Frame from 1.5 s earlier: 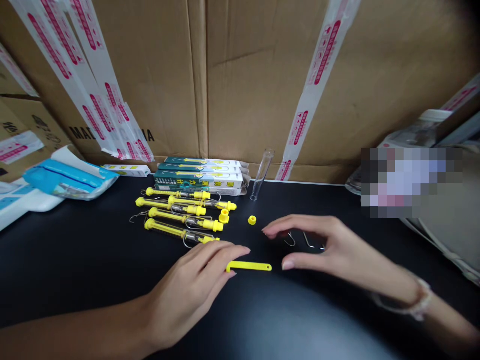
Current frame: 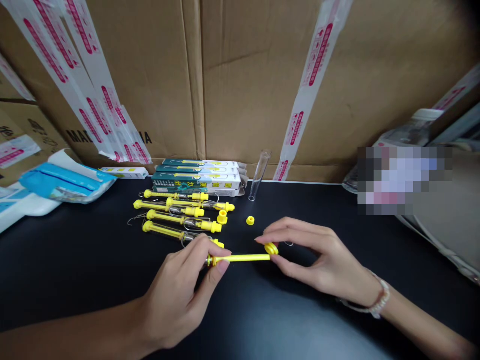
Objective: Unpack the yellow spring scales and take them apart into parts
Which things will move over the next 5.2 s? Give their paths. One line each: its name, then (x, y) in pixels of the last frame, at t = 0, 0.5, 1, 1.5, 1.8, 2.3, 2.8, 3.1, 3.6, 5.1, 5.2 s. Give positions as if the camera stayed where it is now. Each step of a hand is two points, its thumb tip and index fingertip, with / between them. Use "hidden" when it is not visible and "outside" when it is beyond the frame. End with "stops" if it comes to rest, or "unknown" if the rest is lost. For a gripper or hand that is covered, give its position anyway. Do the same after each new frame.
yellow rod with metal spring: (235, 259) (238, 264) (245, 272) (243, 277) (239, 265) (249, 255) (249, 259) (237, 293) (240, 325) (210, 269) (210, 270)
yellow ring cap: (271, 249) (271, 215) (252, 238) (233, 243) stops
flat yellow slotted piece: hidden hidden hidden hidden hidden (208, 257) (219, 236) (218, 245) (242, 274) (239, 257) (238, 259)
left hand: (220, 262)/(228, 263) (225, 263)/(231, 267) (230, 273)/(234, 278) (227, 275)/(233, 282) (229, 266)/(231, 266) (228, 258)/(229, 249) (226, 255)/(235, 261) (228, 256)/(225, 277) (245, 284)/(224, 290) (230, 262)/(223, 266) (230, 261)/(221, 268)
right hand: (271, 254)/(257, 243) (272, 217)/(267, 211) (253, 242)/(249, 237) (256, 245)/(236, 235) (251, 273)/(241, 258) (266, 261)/(259, 266) (258, 266)/(255, 262) (250, 304)/(245, 268) (253, 279)/(241, 278) (248, 261)/(238, 261) (245, 266)/(237, 262)

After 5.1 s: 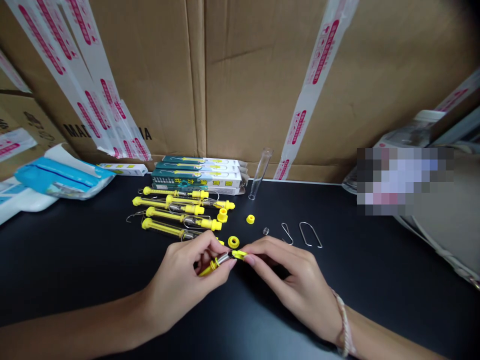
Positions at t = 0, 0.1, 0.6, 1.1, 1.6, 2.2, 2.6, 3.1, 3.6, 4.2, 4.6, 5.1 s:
yellow rod with metal spring: (210, 267) (210, 268) (210, 279) (210, 280) (211, 280) (210, 281) (214, 284) (217, 288) (211, 278) (216, 277) (219, 276) (223, 275)
flat yellow slotted piece: (239, 255) (239, 258) (243, 267) (241, 270) (247, 267) (246, 264) (246, 270) (247, 267) (246, 269) (244, 272) (249, 273) (254, 275)
left hand: (230, 260)/(223, 264) (230, 260)/(221, 266) (227, 271)/(231, 272) (225, 268)/(228, 277) (227, 267)/(234, 272) (225, 267)/(232, 272) (231, 275)/(236, 279) (237, 276)/(233, 286) (230, 267)/(227, 275) (236, 277)/(228, 289) (237, 279)/(236, 290) (237, 274)/(237, 275)
right hand: (248, 259)/(238, 259) (246, 265)/(237, 260) (241, 271)/(237, 268) (237, 278)/(234, 273) (240, 272)/(235, 266) (241, 267)/(241, 266) (243, 266)/(245, 273) (243, 263)/(247, 273) (237, 282)/(228, 268) (240, 273)/(242, 279) (248, 261)/(247, 280) (250, 263)/(253, 285)

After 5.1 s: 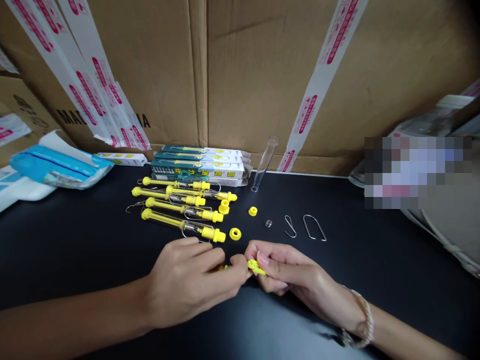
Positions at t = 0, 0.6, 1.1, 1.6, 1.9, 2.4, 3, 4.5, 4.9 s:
yellow rod with metal spring: (223, 267) hidden hidden hidden (224, 264) hidden hidden (201, 260) (195, 274)
flat yellow slotted piece: (256, 267) (246, 265) (246, 264) (241, 259) (247, 258) (252, 258) (244, 261) (258, 235) (252, 241)
left hand: (238, 266)/(238, 267) (236, 263)/(227, 278) (235, 261)/(222, 277) (231, 258)/(225, 265) (233, 256)/(231, 276) (238, 247)/(220, 285) (234, 256)/(221, 283) (226, 222)/(224, 249) (232, 230)/(230, 246)
right hand: (252, 255)/(255, 277) (247, 256)/(243, 273) (247, 251)/(248, 282) (240, 259)/(240, 282) (243, 255)/(245, 280) (243, 256)/(240, 275) (242, 255)/(243, 276) (265, 235)/(260, 230) (252, 253)/(247, 239)

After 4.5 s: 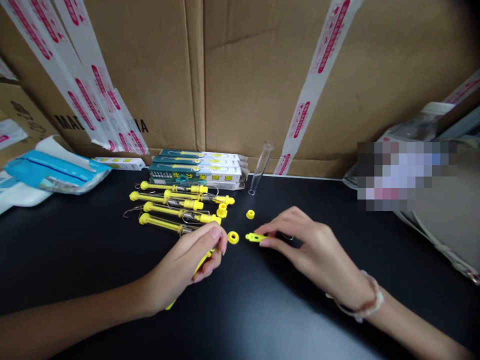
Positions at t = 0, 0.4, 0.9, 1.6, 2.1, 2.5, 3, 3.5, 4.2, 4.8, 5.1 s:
yellow rod with metal spring: (199, 264) (193, 278) (233, 258) (259, 202) stops
yellow spring scale: (177, 228) (177, 228) (177, 228) (177, 228) (177, 228) (177, 228) (184, 232) (188, 261) (208, 247) (222, 250) (228, 251)
small yellow nut: hidden hidden hidden hidden hidden hidden (219, 240) (237, 262) hidden hidden (275, 248)
left hand: (224, 226)/(222, 253) (229, 233)/(228, 249) (226, 233)/(219, 234) (221, 226)/(225, 232) (211, 233)/(231, 217) (213, 240)/(219, 208) (209, 244)/(205, 235) (208, 252)/(212, 255) (240, 246)/(241, 240) (237, 250)/(233, 236) (238, 254)/(233, 240)
right hand: (262, 238)/(257, 233) (250, 257)/(244, 242) (236, 277)/(233, 273) (271, 199)/(266, 200) (273, 201)/(266, 193) (273, 218)/(262, 213) (269, 229)/(256, 223) (245, 279)/(244, 264) (254, 241)/(258, 262) (275, 238)/(275, 257) (280, 256)/(269, 253)

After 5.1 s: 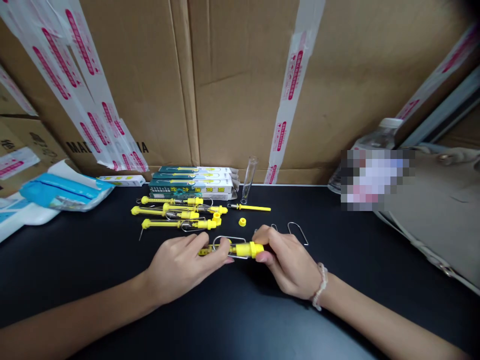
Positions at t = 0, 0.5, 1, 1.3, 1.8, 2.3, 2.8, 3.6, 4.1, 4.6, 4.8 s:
small yellow nut: (259, 249) (258, 250) (254, 246) (254, 251) (255, 259) (252, 255) (252, 254) (250, 249) stops
left hand: (229, 257)/(225, 245) (222, 249)/(226, 244) (224, 254)/(222, 242) (226, 263)/(221, 248) (225, 267)/(218, 248) (223, 263)/(215, 253) (221, 261)/(215, 252) (220, 256)/(214, 248) stops
right hand: (262, 255)/(257, 255) (259, 245)/(259, 248) (254, 249)/(258, 243) (256, 249)/(261, 272) (257, 264)/(255, 266) (253, 257)/(259, 270) (250, 256)/(253, 264) (247, 257)/(250, 250) (247, 257)/(245, 246) stops

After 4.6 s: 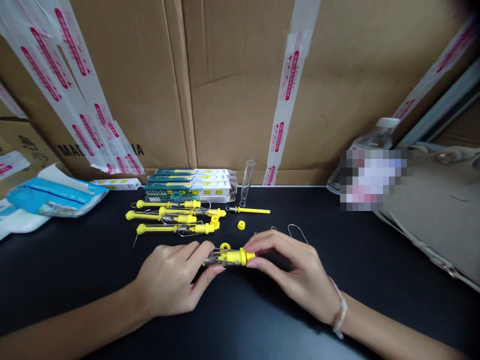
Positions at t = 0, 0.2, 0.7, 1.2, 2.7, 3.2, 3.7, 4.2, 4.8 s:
small yellow nut: (251, 257) (249, 254) (252, 254) (252, 253) (264, 231) (246, 230) (257, 218) (248, 226) (248, 226)
left hand: (217, 265)/(213, 254) (217, 263)/(212, 254) (217, 263)/(213, 254) (218, 263)/(213, 253) (217, 262)/(214, 251) (217, 263)/(215, 251) (218, 263)/(215, 251) (219, 259)/(215, 246) (219, 256)/(218, 243)
right hand: (248, 262)/(246, 255) (246, 263)/(245, 253) (247, 261)/(248, 251) (249, 260)/(251, 253) (260, 235)/(257, 232) (249, 234)/(241, 230) (261, 220)/(254, 214) (261, 221)/(252, 217) (239, 270)/(232, 248)

